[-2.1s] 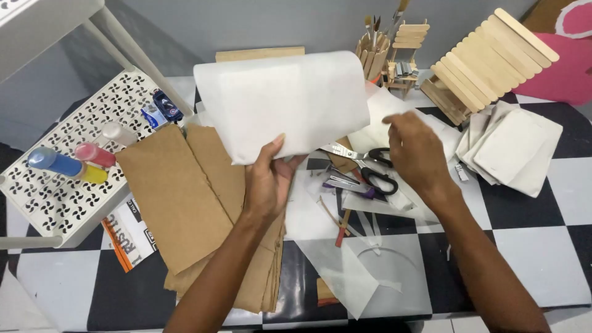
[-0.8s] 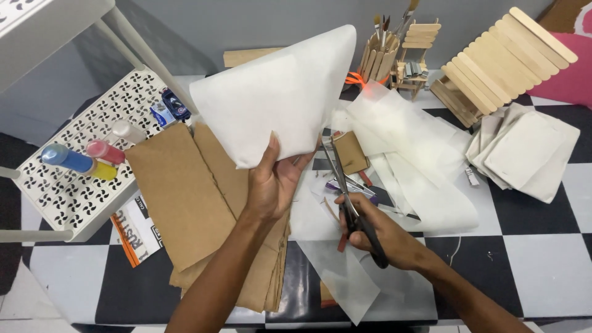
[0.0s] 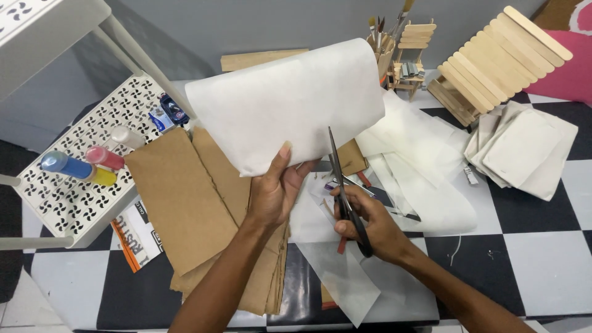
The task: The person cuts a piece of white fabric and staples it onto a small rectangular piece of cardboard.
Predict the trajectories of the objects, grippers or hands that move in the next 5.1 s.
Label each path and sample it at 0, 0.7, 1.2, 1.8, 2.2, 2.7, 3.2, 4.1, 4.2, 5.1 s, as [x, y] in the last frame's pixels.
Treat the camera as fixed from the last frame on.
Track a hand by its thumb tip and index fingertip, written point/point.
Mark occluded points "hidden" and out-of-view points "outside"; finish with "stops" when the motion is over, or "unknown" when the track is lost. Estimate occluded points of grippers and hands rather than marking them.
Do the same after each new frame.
black-handled scissors: [343, 192] [342, 187] [343, 187] [343, 187] [344, 182] [344, 175] [347, 173] [354, 162] [354, 162] [360, 150]
white fabric sheet with cardboard backing: [282, 106] [283, 106] [280, 104] [284, 104] [288, 107] [295, 109] [297, 111] [303, 114] stops
left hand: [284, 145]/[284, 116] [286, 147]/[286, 119] [289, 152]/[289, 127] [289, 149]/[293, 120] [293, 149]/[292, 119] [302, 154]/[302, 126] [304, 154]/[304, 126] [319, 164]/[319, 133] stops
right hand: [333, 228]/[331, 194] [334, 221]/[332, 191] [334, 223]/[332, 192] [333, 223]/[332, 195] [331, 218]/[330, 188] [331, 211]/[333, 176] [335, 205]/[335, 177] [338, 195]/[338, 165] [337, 196]/[338, 165] [344, 187]/[344, 157]

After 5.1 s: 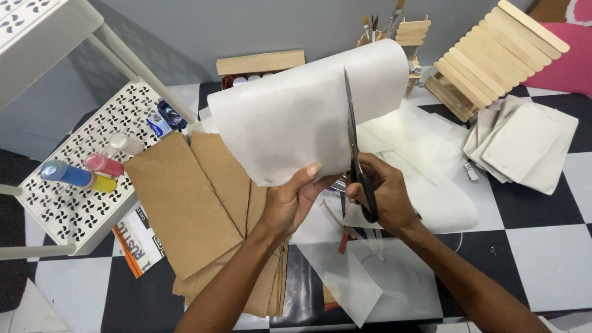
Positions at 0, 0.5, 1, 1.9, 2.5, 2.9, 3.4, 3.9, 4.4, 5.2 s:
black-handled scissors: [355, 150] [361, 143] [364, 143] [361, 182] [380, 111] [366, 94] [363, 97] [389, 88] [410, 82] [380, 106]
white fabric sheet with cardboard backing: [300, 113] [309, 107] [312, 108] [264, 104] [302, 124] [296, 117] [268, 115] [283, 121] [297, 111] [275, 119]
left hand: [317, 167]/[316, 135] [319, 171]/[318, 141] [320, 169]/[319, 134] [269, 146]/[267, 128] [290, 159]/[285, 127] [258, 154]/[271, 114] [262, 145]/[276, 126] [256, 142]/[267, 124] [280, 142]/[274, 120] [300, 148]/[281, 125]
right hand: [340, 188]/[340, 157] [345, 184]/[348, 154] [355, 182]/[349, 154] [356, 216]/[346, 195] [350, 153]/[373, 102] [336, 124]/[355, 90] [344, 119]/[348, 95] [350, 119]/[370, 85] [378, 109]/[402, 80] [328, 136]/[376, 89]

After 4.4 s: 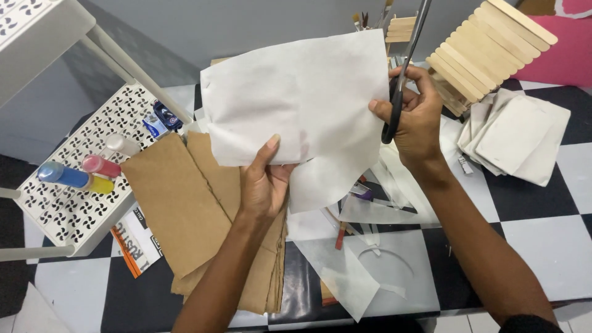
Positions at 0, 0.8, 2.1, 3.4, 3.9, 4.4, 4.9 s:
black-handled scissors: [402, 79] [372, 102] [328, 212] [318, 201] [318, 188] stops
white fabric sheet with cardboard backing: [291, 109] [270, 117] [234, 107] [244, 110] [247, 110] stops
left hand: [275, 140]/[269, 119] [294, 145]/[276, 124] [258, 138]/[243, 121] [272, 142]/[281, 141] [275, 149]/[263, 130] stops
right hand: [371, 106]/[394, 77] [321, 133]/[368, 86] [319, 248]/[312, 215] [326, 217]/[291, 198] [303, 214]/[299, 185] [305, 215]/[302, 186] [307, 218]/[304, 185]

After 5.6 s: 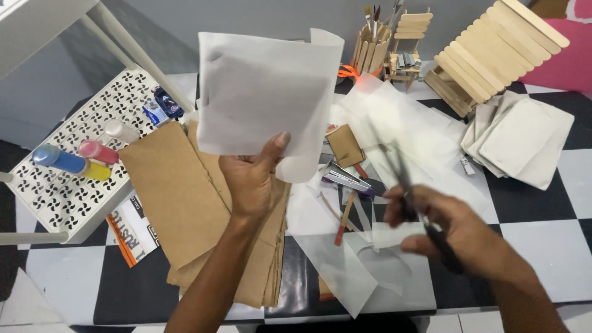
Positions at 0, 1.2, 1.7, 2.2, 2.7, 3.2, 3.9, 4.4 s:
black-handled scissors: [412, 199] [379, 64] [388, 61] [390, 58] [406, 44] [403, 46] [388, 54] [391, 54]
white fabric sheet with cardboard backing: [266, 97] [302, 92] [306, 96] [302, 90] [298, 91] [300, 96] [313, 100] [318, 104]
left hand: [284, 135]/[267, 117] [298, 144]/[285, 131] [309, 151]/[298, 142] [309, 152]/[295, 136] [304, 146]/[289, 134] [307, 145]/[285, 160] [317, 152]/[283, 178] [320, 154]/[314, 156]
right hand: [400, 249]/[388, 201] [354, 106]/[355, 53] [357, 102]/[365, 56] [360, 100]/[363, 50] [374, 81]/[378, 31] [371, 77]/[377, 23] [358, 92]/[358, 43] [361, 92]/[360, 47]

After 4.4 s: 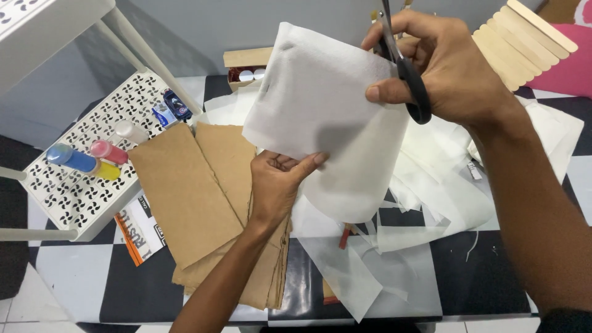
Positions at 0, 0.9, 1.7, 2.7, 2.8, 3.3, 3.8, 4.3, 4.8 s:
black-handled scissors: [397, 57] [399, 219] [322, 190] [315, 177] [315, 172] [316, 170] [318, 171] [318, 163] [319, 161]
white fabric sheet with cardboard backing: [324, 106] [279, 91] [252, 89] [238, 88] [237, 89] [238, 91] [243, 95] stops
left hand: [325, 156]/[319, 158] [288, 133]/[291, 146] [285, 142]/[269, 131] [276, 139]/[263, 130] [275, 141]/[264, 132] [277, 140]/[266, 131] [273, 136]/[260, 128] [279, 145]/[267, 136] [279, 140]/[266, 130]
right hand: [366, 95]/[366, 51] [360, 257]/[360, 214] [303, 222]/[305, 194] [302, 208]/[298, 171] [303, 205]/[300, 170] [303, 206]/[302, 172] [309, 208]/[305, 176] [308, 202]/[306, 169] [309, 197]/[306, 171]

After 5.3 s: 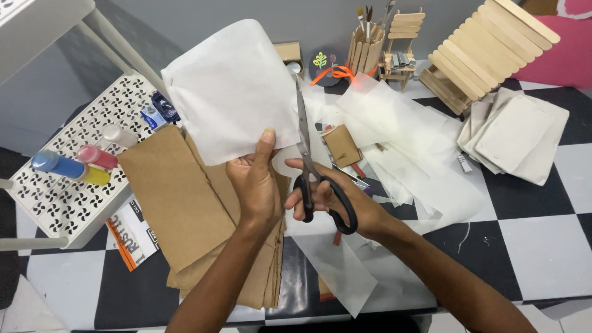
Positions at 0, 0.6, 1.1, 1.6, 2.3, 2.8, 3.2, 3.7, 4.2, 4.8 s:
black-handled scissors: [309, 165] [311, 152] [310, 145] [315, 134] [323, 120] [336, 104] [338, 129] [336, 143] [371, 149] [371, 149]
white fabric sheet with cardboard backing: [235, 94] [250, 95] [249, 91] [259, 91] [257, 97] [269, 98] [241, 86] [257, 86] [258, 89] [267, 93]
left hand: [270, 133]/[258, 122] [275, 138]/[261, 128] [276, 139]/[262, 128] [285, 143]/[272, 133] [291, 148]/[281, 140] [298, 146]/[288, 137] [278, 132]/[264, 127] [281, 128]/[274, 124] [287, 133]/[279, 125] [301, 143]/[287, 130]
right hand: [322, 182]/[286, 165] [299, 183]/[297, 151] [298, 184]/[299, 154] [304, 175]/[299, 141] [308, 162]/[309, 131] [319, 140]/[321, 118] [349, 153]/[346, 128] [350, 161]/[347, 148] [290, 132]/[293, 135] [306, 135]/[297, 129]

